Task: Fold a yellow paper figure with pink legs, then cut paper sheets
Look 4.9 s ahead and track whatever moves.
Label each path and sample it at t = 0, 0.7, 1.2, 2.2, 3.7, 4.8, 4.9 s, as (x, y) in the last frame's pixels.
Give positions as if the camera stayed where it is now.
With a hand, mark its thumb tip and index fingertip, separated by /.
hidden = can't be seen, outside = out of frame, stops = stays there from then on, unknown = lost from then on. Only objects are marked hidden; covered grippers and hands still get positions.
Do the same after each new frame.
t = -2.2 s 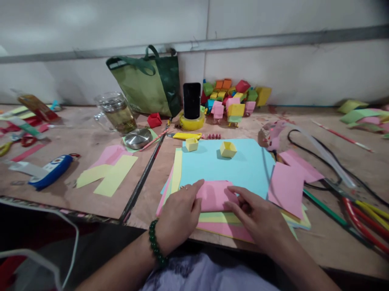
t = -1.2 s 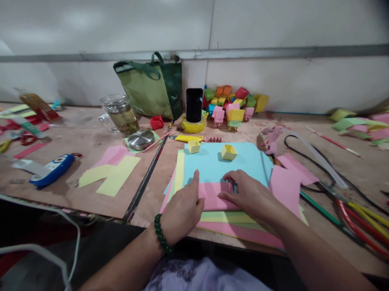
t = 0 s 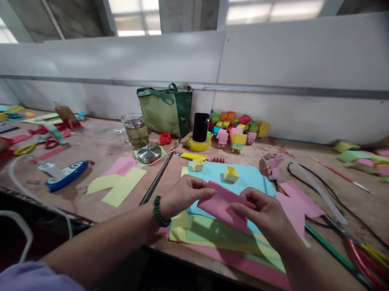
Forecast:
pink paper sheet: (224, 205) (225, 208) (227, 211) (230, 197) (235, 223) (229, 203) (225, 202)
left hand: (220, 192)/(208, 200) (215, 189)/(213, 197) (216, 191)/(213, 199) (223, 206)/(212, 172) (223, 249)/(234, 214) (218, 219)/(223, 220) (218, 221)/(224, 219)
right hand: (231, 201)/(241, 207) (234, 198)/(236, 204) (235, 200)/(236, 206) (241, 194)/(244, 199) (250, 215)/(244, 212) (258, 216)/(258, 208) (249, 226)/(253, 205)

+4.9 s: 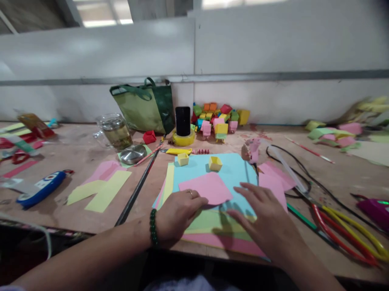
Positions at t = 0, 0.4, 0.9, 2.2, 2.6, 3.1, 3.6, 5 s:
pink paper sheet: (207, 189) (199, 189) (183, 184) (172, 165) stops
pink paper sheet: (272, 188) (272, 188) (272, 188) (272, 188) (272, 188) (273, 195) (240, 191) hidden
small pink paper strip: (277, 175) (277, 175) (277, 175) (277, 175) (277, 175) (277, 175) (277, 175) (246, 166)
larger yellow paper box: (215, 164) (215, 164) (215, 164) (215, 164) (208, 169) (187, 161) (190, 168) (190, 168)
left hand: (203, 207)/(209, 205) (195, 205)/(197, 205) (164, 193)/(168, 199) (182, 177)/(185, 168) (201, 181)/(207, 168) (188, 168)/(187, 170) (212, 202)/(220, 183) unknown
right hand: (230, 207)/(233, 188) (225, 207)/(218, 210) (229, 210)/(217, 204) (221, 167)/(218, 162) (213, 178)/(210, 176) (266, 213)/(270, 197) (242, 208)/(238, 213) (262, 175)/(255, 172)

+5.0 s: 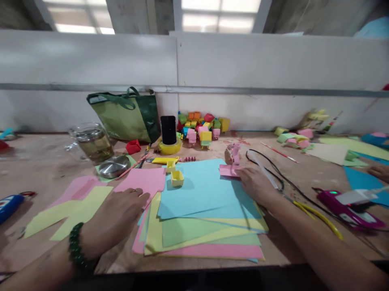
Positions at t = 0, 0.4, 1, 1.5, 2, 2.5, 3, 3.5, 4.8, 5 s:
small pink paper strip: (230, 171) (204, 203) (201, 202) stops
right hand: (244, 178)/(238, 176) (216, 209)/(214, 212) (211, 199)/(216, 206) (211, 199)/(213, 197) (209, 198)/(212, 200) (209, 198)/(213, 200) (209, 198)/(215, 203) (209, 198)/(215, 202) (225, 211)/(213, 211) (227, 210)/(216, 211)

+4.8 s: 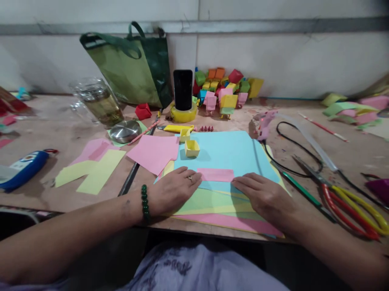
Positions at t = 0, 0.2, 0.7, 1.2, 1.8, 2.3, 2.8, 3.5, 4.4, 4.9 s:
left hand: (194, 187)/(203, 182) (194, 185)/(199, 184) (208, 179)/(208, 165) (205, 176)/(215, 165) (205, 177)/(216, 170) (203, 181)/(199, 182) (201, 176)/(197, 183) (199, 175)/(193, 181) (202, 177)/(203, 179) (204, 188)/(202, 189)
right hand: (246, 187)/(231, 185) (248, 186)/(234, 186) (225, 179)/(227, 166) (231, 173)/(231, 175) (230, 187)/(227, 176) (227, 189)/(220, 191) (226, 180)/(225, 185) (225, 179)/(226, 184) (224, 177)/(225, 179) (219, 190)/(213, 190)

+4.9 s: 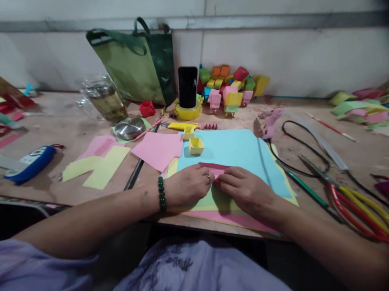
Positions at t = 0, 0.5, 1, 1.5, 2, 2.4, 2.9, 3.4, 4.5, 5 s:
small pink paper strip: (215, 172) (217, 173) (229, 172) (226, 189) (217, 185) (218, 183) (218, 182) (220, 182) stops
left hand: (208, 186)/(206, 186) (192, 186)/(197, 185) (203, 188)/(204, 176) (209, 195)/(209, 194) (206, 191)/(205, 195) (204, 183)/(200, 191) (202, 182)/(199, 188) (207, 187)/(216, 185) (209, 175)/(208, 177) (211, 178)/(206, 180)
right hand: (224, 188)/(217, 187) (246, 187)/(232, 189) (235, 173)/(229, 164) (239, 198)/(227, 189) (231, 192)/(225, 189) (233, 183)/(235, 188) (232, 182)/(237, 188) (237, 179)/(236, 179) (225, 175)/(226, 172) (228, 176)/(233, 182)

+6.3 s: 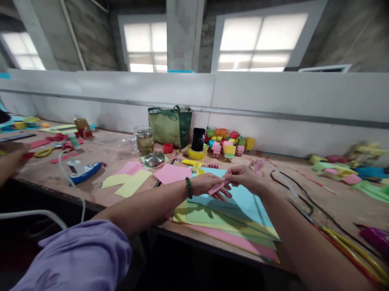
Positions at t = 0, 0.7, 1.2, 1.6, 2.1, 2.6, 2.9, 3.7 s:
small pink paper strip: (218, 187) (219, 180) (215, 184) (219, 186) (218, 183) (214, 174) (213, 172) (216, 170)
left hand: (230, 180)/(230, 192) (220, 183)/(222, 190) (222, 180)/(224, 186) (225, 184)/(227, 188) (223, 183)/(224, 187) (219, 175)/(216, 177) (219, 174)/(214, 176) (221, 180)/(219, 179)
right hand: (223, 178)/(227, 182) (224, 172)/(227, 175) (217, 170)/(222, 175) (222, 169)/(224, 177) (223, 172)/(222, 167) (221, 180)/(214, 180) (219, 182)/(213, 182) (217, 177)/(218, 181)

